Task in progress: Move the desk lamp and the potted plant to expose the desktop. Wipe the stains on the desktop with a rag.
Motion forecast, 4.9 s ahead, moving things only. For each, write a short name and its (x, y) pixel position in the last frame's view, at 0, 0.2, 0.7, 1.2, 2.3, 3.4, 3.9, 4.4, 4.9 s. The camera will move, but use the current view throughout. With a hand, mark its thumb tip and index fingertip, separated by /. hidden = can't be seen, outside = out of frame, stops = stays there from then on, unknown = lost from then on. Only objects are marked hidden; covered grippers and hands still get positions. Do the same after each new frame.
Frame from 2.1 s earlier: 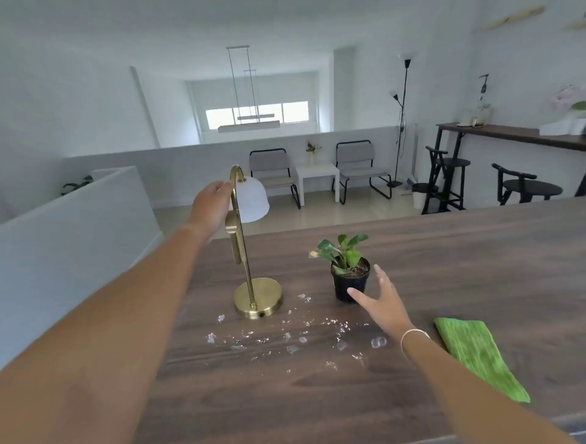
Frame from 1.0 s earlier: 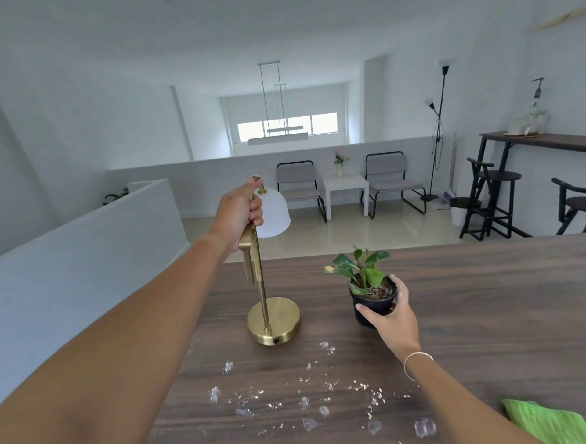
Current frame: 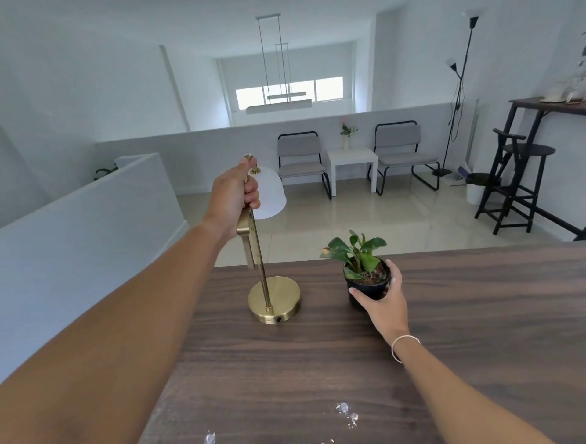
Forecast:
green rag: outside outside outside outside outside outside outside outside (444, 404)
left hand: (248, 161)/(261, 161) (248, 160)/(262, 163) (214, 208)/(220, 208) outside outside outside outside outside outside
right hand: (350, 293)/(383, 261) (350, 295)/(388, 260) (384, 326)/(420, 284) outside/(469, 414) outside outside outside outside outside/(413, 443)

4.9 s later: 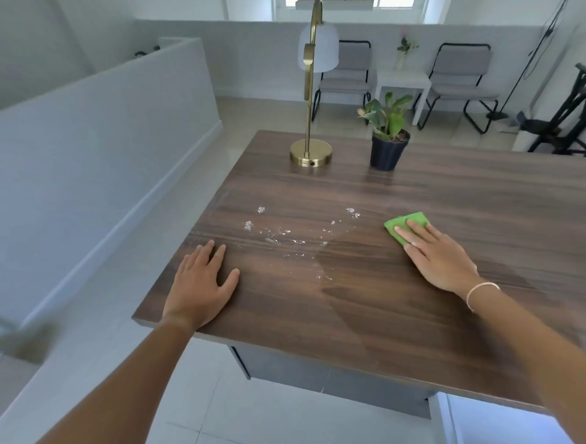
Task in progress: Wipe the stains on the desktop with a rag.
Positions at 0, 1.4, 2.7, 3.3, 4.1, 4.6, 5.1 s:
green rag: (420, 240) (268, 212) (227, 204) (243, 215) (274, 250) (366, 280) (495, 322)
left hand: (236, 267)/(222, 240) (234, 267)/(224, 240) (200, 266)/(199, 237) (201, 268)/(200, 240) (203, 268)/(201, 243) (274, 265)/(276, 240) (327, 272)/(326, 245)
right hand: (403, 242)/(394, 224) (259, 215)/(248, 205) (224, 209)/(214, 200) (245, 219)/(232, 211) (260, 251)/(255, 235) (344, 280)/(342, 258) (467, 318)/(456, 288)

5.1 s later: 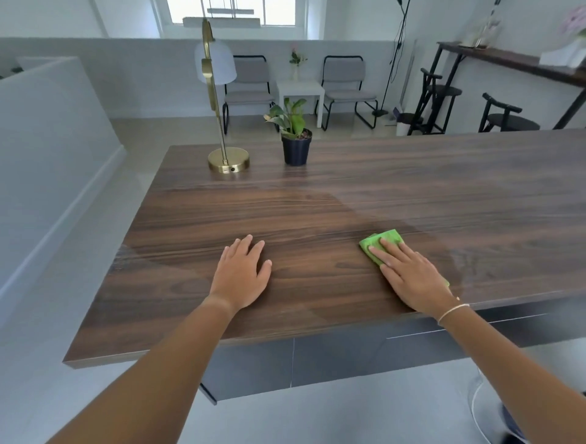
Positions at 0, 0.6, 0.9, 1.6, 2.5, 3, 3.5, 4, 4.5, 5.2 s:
green rag: (398, 261) (431, 241) (376, 207) (352, 204) (272, 193) (224, 194) (178, 196) (159, 247) (208, 279) (166, 280)
left hand: (267, 258)/(261, 237) (300, 237)/(291, 219) (300, 235)/(292, 215) (301, 233)/(291, 213) (205, 223)/(199, 205) (164, 223)/(162, 208) (157, 221)/(157, 206) (111, 256)/(116, 244) (107, 305)/(104, 284) (94, 289)/(105, 268)
right hand: (380, 264)/(370, 245) (420, 244)/(405, 231) (364, 210)/(354, 199) (344, 207)/(331, 198) (263, 198)/(253, 189) (214, 197)/(206, 189) (170, 200)/(161, 193) (149, 257)/(136, 253) (195, 288)/(180, 275) (151, 286)/(150, 265)

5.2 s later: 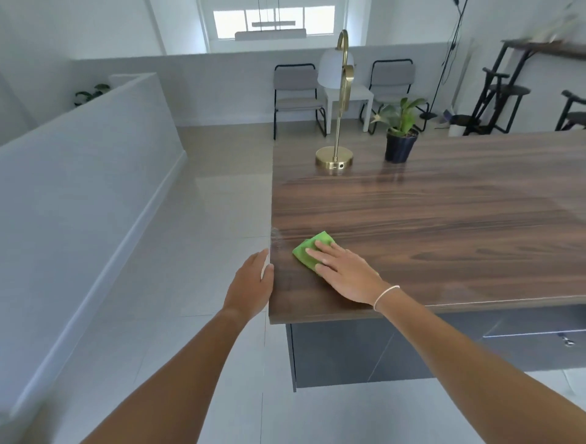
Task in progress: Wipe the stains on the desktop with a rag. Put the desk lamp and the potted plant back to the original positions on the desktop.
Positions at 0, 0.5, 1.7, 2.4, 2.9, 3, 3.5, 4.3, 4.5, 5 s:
green rag: (328, 258) (327, 260) (380, 286) (440, 273) (521, 259) (543, 256) (553, 254) (547, 237) stops
left hand: (270, 264)/(268, 248) (356, 254)/(321, 233) (416, 290)/(383, 256) (361, 263)/(345, 241) (350, 275)/(334, 249) (350, 275)/(333, 250) (357, 265)/(337, 247) (335, 161)/(323, 155) (334, 139)/(326, 137) (327, 61)/(323, 68)
right hand: (319, 262)/(308, 246) (395, 245)/(388, 229) (442, 243)/(428, 230) (391, 261)/(388, 240) (472, 246)/(470, 225) (494, 242)/(491, 223) (498, 240)/(490, 222) (414, 164)/(421, 157) (404, 156)/(416, 146) (394, 134)/(410, 121)

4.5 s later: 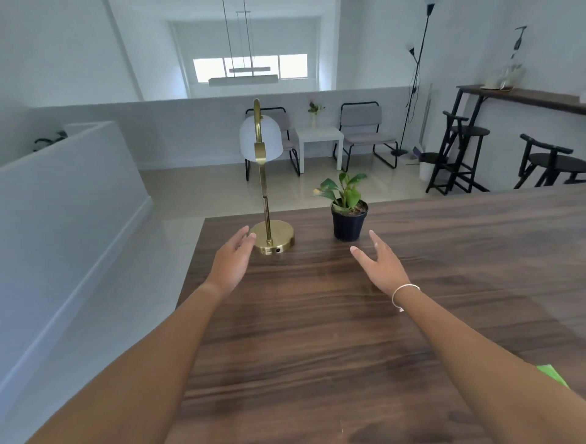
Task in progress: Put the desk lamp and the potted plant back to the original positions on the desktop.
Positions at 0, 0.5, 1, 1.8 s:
brass desk lamp with white shade: (264, 180) (264, 180) (265, 179) (263, 215)
small plant in black pot: (347, 210) (347, 210) (346, 207) (373, 252)
left hand: (254, 234)/(251, 224) (241, 136)/(244, 140) (256, 109)/(270, 109) (251, 122)/(266, 121)
right hand: (352, 247)/(370, 229) (342, 213)/(363, 194) (336, 216)/(356, 197) (361, 264)/(388, 234)

